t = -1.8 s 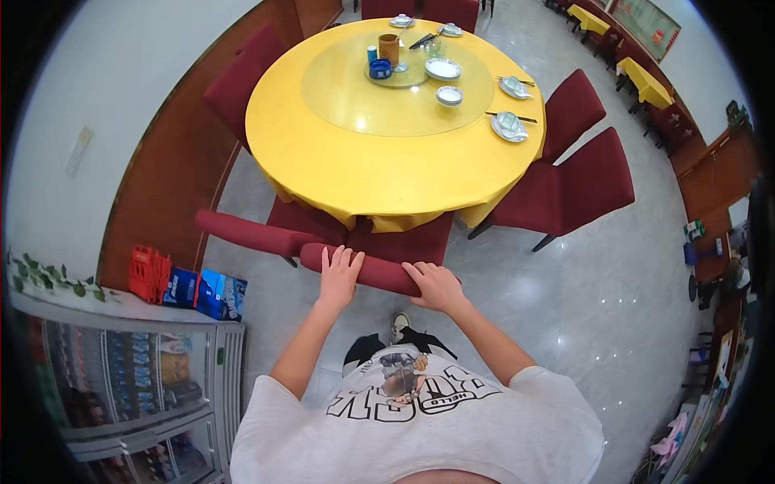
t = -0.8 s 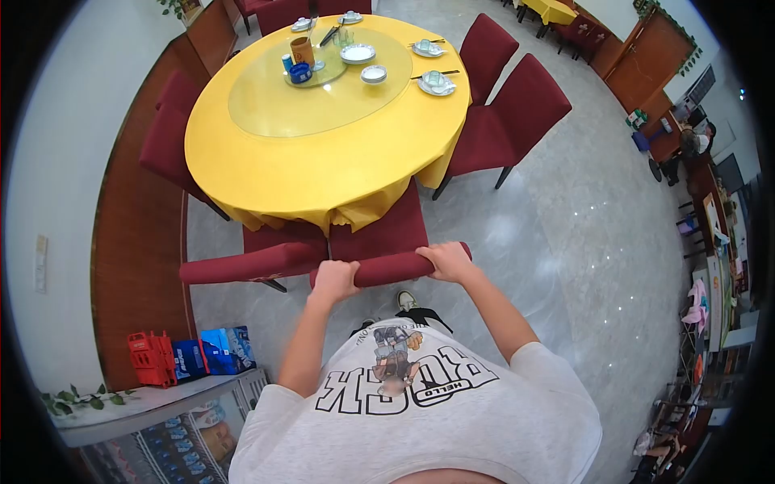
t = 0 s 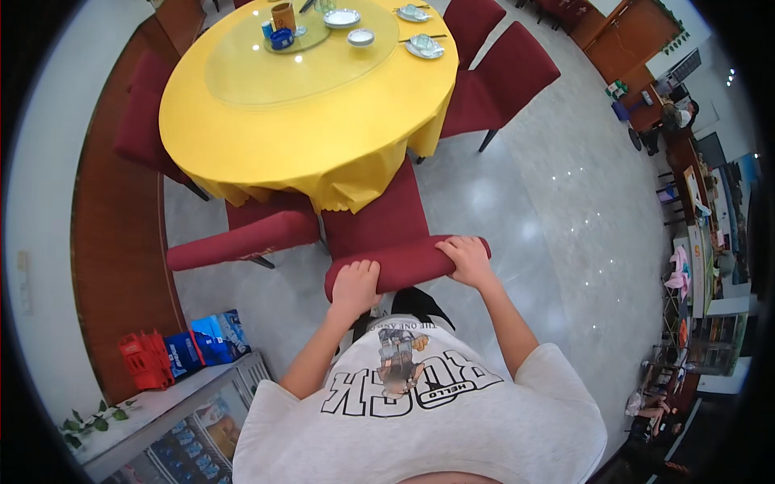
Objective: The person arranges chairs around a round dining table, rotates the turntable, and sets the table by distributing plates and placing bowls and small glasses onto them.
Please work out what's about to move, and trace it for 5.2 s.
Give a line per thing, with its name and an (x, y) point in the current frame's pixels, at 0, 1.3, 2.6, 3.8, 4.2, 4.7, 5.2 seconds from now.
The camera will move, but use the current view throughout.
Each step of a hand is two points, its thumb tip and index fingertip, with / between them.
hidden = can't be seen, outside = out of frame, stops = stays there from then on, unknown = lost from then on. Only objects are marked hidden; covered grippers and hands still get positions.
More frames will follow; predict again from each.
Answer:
burgundy dining chair: (251, 234) (251, 234) (238, 239) (236, 280) (232, 276) (224, 278) (183, 285)
left hand: (378, 292)/(374, 272) (246, 289)/(230, 255) (191, 260)/(188, 249) (199, 306)/(199, 288) (200, 307)/(200, 288) (199, 309)/(198, 288) (178, 322)/(179, 310)
right hand: (449, 268)/(440, 246) (286, 291)/(280, 242) (266, 246)/(263, 229) (276, 293)/(263, 273) (276, 289)/(263, 272) (272, 297)/(255, 270) (195, 313)/(185, 287)

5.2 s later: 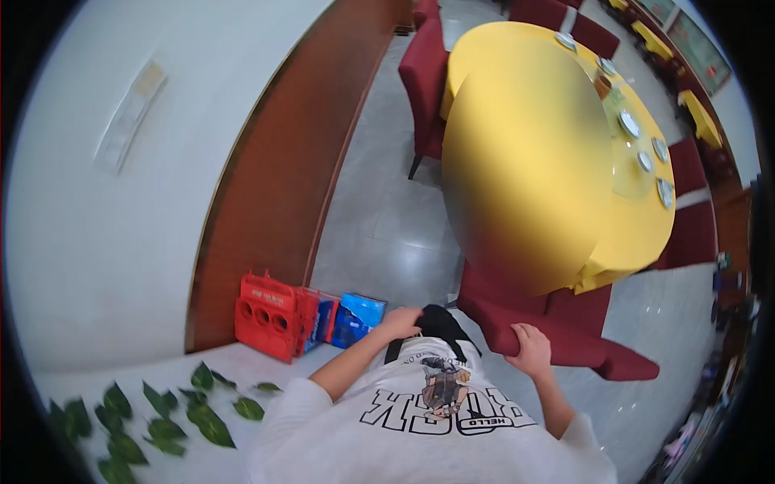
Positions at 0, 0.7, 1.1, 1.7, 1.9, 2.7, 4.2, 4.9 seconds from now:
burgundy dining chair: (509, 321) (530, 269) stops
burgundy dining chair: (424, 85) (424, 85) (424, 85) (424, 85) (429, 68) (422, 86) (408, 101) (404, 92)
left hand: (419, 331)/(420, 315) (377, 204)/(375, 197) (369, 149)/(367, 142) (349, 87)/(354, 83) (382, 50)/(391, 41) (422, 34)/(438, 34) (399, 33)/(404, 34) (391, 26)/(406, 27)
right hand: (509, 354)/(516, 326) (501, 281)/(510, 281) (406, 55)/(415, 41) (421, 54)/(439, 60) (403, 52)/(428, 51) (403, 56)/(427, 49) (376, 61)/(393, 61) (379, 40)/(399, 36)

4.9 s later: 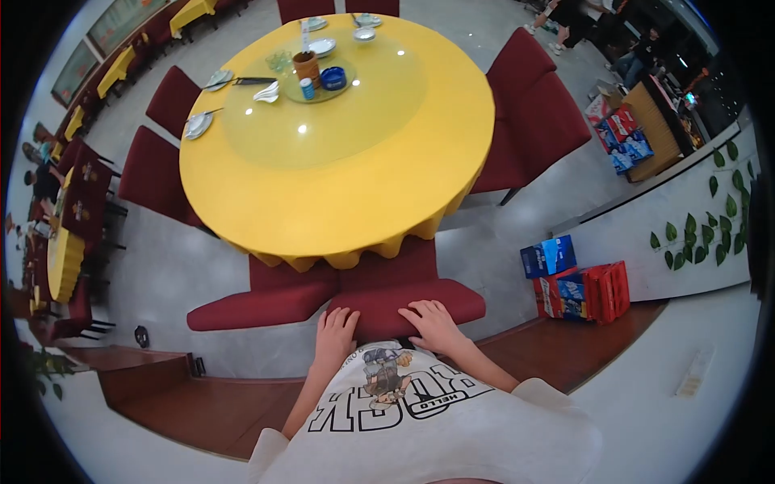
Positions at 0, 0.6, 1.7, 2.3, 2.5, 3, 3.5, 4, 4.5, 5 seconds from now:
burgundy dining chair: (264, 302) (260, 303) (270, 309) (275, 316) (275, 321) (268, 312) stops
left hand: (352, 343)/(356, 316) (228, 336)/(223, 309) (216, 345)/(216, 333) (217, 352)/(215, 332) (217, 356)/(215, 331) (168, 344)/(168, 330) (131, 298)/(131, 292) (103, 260)/(105, 262) (105, 228)/(107, 225) (117, 170)/(120, 167)
right hand: (414, 338)/(402, 310) (296, 329)/(299, 299) (283, 343)/(276, 329) (279, 358)/(262, 332) (260, 361)/(244, 332) (188, 351)/(183, 334) (154, 316)/(155, 312) (116, 240)/(117, 239) (121, 195)/(120, 176) (123, 190)/(123, 175)

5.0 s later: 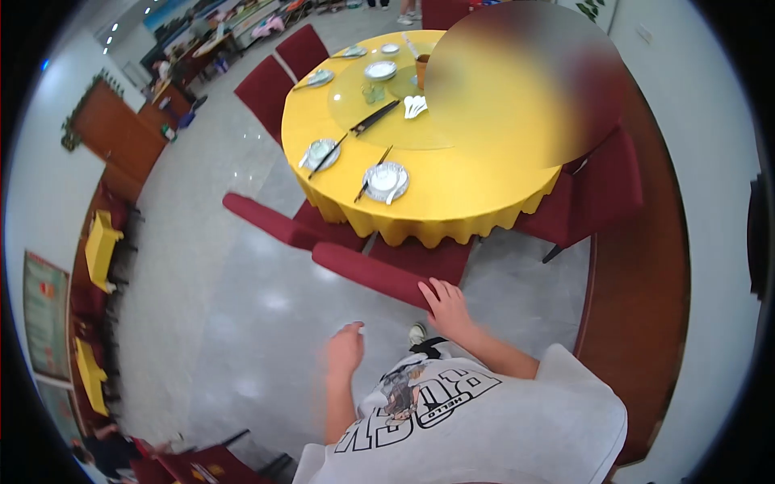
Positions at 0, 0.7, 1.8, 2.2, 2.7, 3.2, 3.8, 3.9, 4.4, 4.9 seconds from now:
burgundy dining chair: (390, 271) (401, 276) (395, 288) (389, 306) (392, 303) (390, 299) (392, 308) stops
burgundy dining chair: (288, 224) (288, 224) (288, 224) (288, 224) (288, 224) (288, 224) (288, 224) (274, 217) (288, 224) (290, 224)
left hand: (358, 335)/(359, 325) (331, 275)/(346, 247) (326, 289)/(331, 283) (318, 306)/(329, 294) (318, 308)/(329, 293) (274, 320)/(278, 299) (235, 271)/(232, 255) (232, 254)/(228, 237) (240, 215)/(246, 195) (240, 210)/(244, 205)
right hand: (432, 311)/(423, 284) (412, 306)/(419, 270) (407, 328)/(412, 311) (396, 345)/(400, 325) (394, 348)/(399, 324) (309, 319)/(316, 293) (262, 242)/(267, 213) (262, 233)/(265, 202) (274, 237)/(277, 211) (277, 237)/(279, 224)

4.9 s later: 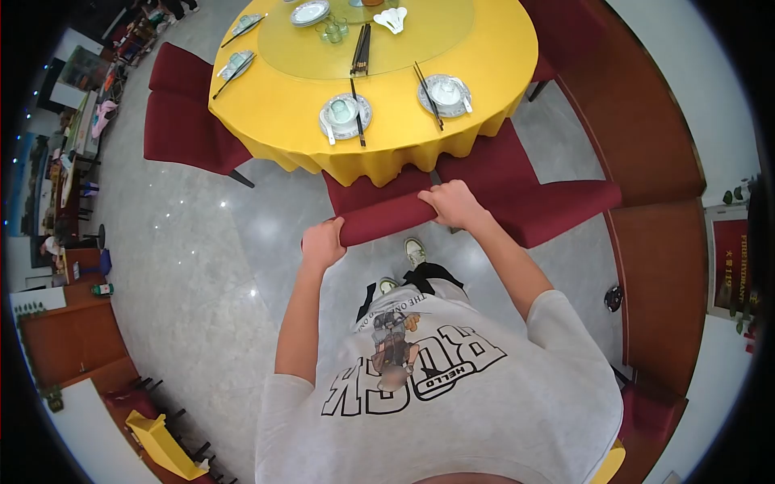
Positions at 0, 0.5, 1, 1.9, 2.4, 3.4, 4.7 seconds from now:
burgundy dining chair: (381, 208) (398, 250) (394, 245) (379, 246) (396, 243) stops
left hand: (338, 240)/(339, 229) (356, 293)/(357, 283) (361, 296)/(357, 270) (287, 320)/(283, 319) (241, 253)/(240, 252) (229, 149)/(232, 147) (240, 120)/(244, 120)
right hand: (437, 215)/(428, 200) (455, 273)/(446, 254) (449, 277)/(429, 247) (326, 315)/(314, 286) (318, 307)/(318, 282) (286, 108)/(287, 110) (339, 83)/(337, 88)

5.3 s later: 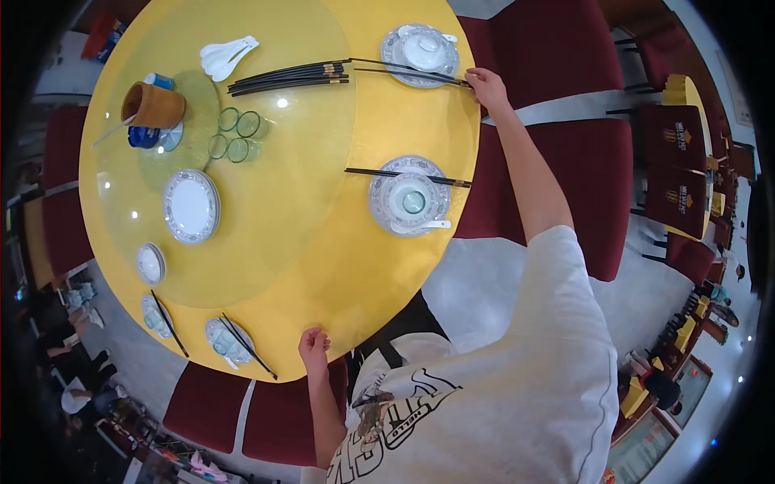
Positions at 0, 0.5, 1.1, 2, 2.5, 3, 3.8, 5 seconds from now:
round glass turntable: (218, 145) (218, 145) (218, 145) (197, 163) (192, 161) stops
left hand: (320, 333)/(320, 330) (321, 340)/(321, 336) (251, 308)/(256, 301) (279, 271)/(279, 272) (248, 301)/(245, 296) (299, 278)/(288, 260) (288, 278)/(284, 265) (254, 311)/(252, 302)
right hand: (466, 75)/(468, 72) (459, 79)/(457, 82) (482, 99)/(480, 97) (317, 277)/(317, 264) (306, 270)/(313, 251) (301, 255)/(303, 241) (312, 247)/(312, 235) (313, 237)/(311, 224)

